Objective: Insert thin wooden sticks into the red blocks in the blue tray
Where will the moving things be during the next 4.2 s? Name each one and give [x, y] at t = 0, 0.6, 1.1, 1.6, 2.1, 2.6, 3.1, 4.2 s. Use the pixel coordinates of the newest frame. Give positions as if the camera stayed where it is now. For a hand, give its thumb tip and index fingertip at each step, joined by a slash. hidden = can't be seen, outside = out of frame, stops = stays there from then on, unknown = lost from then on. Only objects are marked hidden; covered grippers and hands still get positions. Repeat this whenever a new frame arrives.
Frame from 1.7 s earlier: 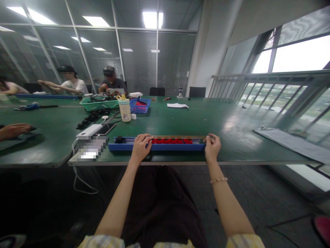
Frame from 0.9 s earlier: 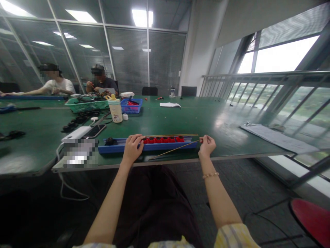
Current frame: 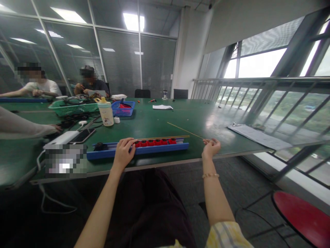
thin wooden stick: [188, 132] [190, 137] stops
thin wooden stick: [161, 138] [161, 138] [161, 138] [161, 138] [160, 139] [161, 139] [166, 139] [169, 138]
left hand: [134, 145]/[137, 141] [134, 145]/[137, 141] [133, 144]/[135, 141] [128, 143]/[130, 142] [128, 144]/[131, 143] [130, 145]/[133, 142] [131, 145]/[134, 142] [130, 145]/[134, 139]
right hand: [212, 140]/[212, 139] [205, 145]/[203, 145] [205, 145]/[203, 144] [192, 135]/[192, 133] [188, 137]/[187, 136] [189, 137]/[189, 137] [194, 136]/[195, 136] [198, 136]/[199, 137]

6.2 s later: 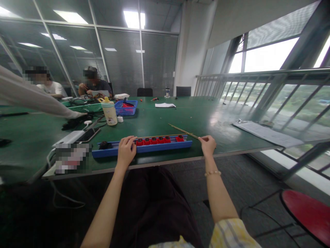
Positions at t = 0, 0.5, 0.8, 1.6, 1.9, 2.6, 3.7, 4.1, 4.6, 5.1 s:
thin wooden stick: [164, 135] [164, 135] [164, 135] [164, 135] [164, 135] [164, 135] [165, 135] [168, 135] [169, 135] [172, 136]
right hand: [199, 136]/[202, 139] [204, 144]/[204, 145] [207, 144]/[205, 145] [206, 143]/[207, 146] unknown

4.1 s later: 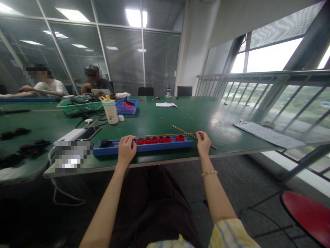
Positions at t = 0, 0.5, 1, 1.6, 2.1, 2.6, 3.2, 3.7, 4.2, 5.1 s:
thin wooden stick: [169, 134] [170, 135] [172, 135] [183, 127] [186, 131] [190, 137] stops
right hand: [198, 134]/[197, 133] [198, 134]/[198, 135] [199, 134]/[200, 135] [206, 134]/[207, 136] [206, 134]/[206, 137] [204, 139]/[211, 142] [204, 145]/[213, 146] [207, 146]/[212, 146] unknown

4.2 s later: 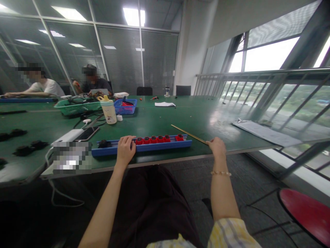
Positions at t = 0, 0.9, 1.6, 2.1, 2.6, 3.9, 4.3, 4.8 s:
thin wooden stick: [191, 135] [191, 135] [191, 135] [192, 136] [194, 135] [167, 127] [164, 133] [162, 137]
thin wooden stick: [192, 135] [192, 135] [192, 135] [193, 134] [194, 134] [167, 126] [164, 133] [162, 136]
thin wooden stick: [192, 135] [191, 134] [192, 135] [195, 134] [195, 134] [167, 125] [164, 132] [162, 135]

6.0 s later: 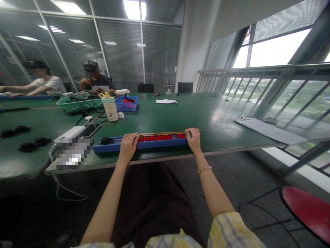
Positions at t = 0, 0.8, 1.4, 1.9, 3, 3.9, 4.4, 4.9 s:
thin wooden stick: [162, 134] [162, 133] [162, 134] [164, 132] [170, 130] [166, 128] [164, 133] [164, 134]
thin wooden stick: [162, 133] [162, 133] [162, 133] [164, 132] [171, 125] [168, 123] [164, 127] [165, 127]
right hand: [187, 130]/[185, 133] [186, 131]/[184, 133] [185, 131]/[185, 133] [187, 130]/[186, 132] [194, 128]/[192, 132] [192, 128]/[190, 130] [189, 128]/[186, 131] [189, 128]/[186, 131]

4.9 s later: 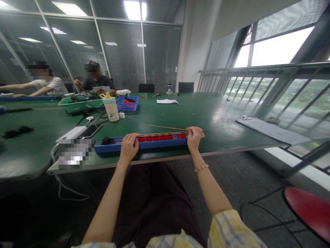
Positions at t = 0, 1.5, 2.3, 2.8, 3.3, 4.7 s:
left hand: [137, 139]/[141, 136] [137, 139]/[140, 134] [136, 139]/[139, 133] [134, 139]/[137, 133] stops
right hand: [190, 128]/[187, 131] [188, 128]/[185, 131] [198, 129]/[193, 129] [196, 129]/[190, 130] stops

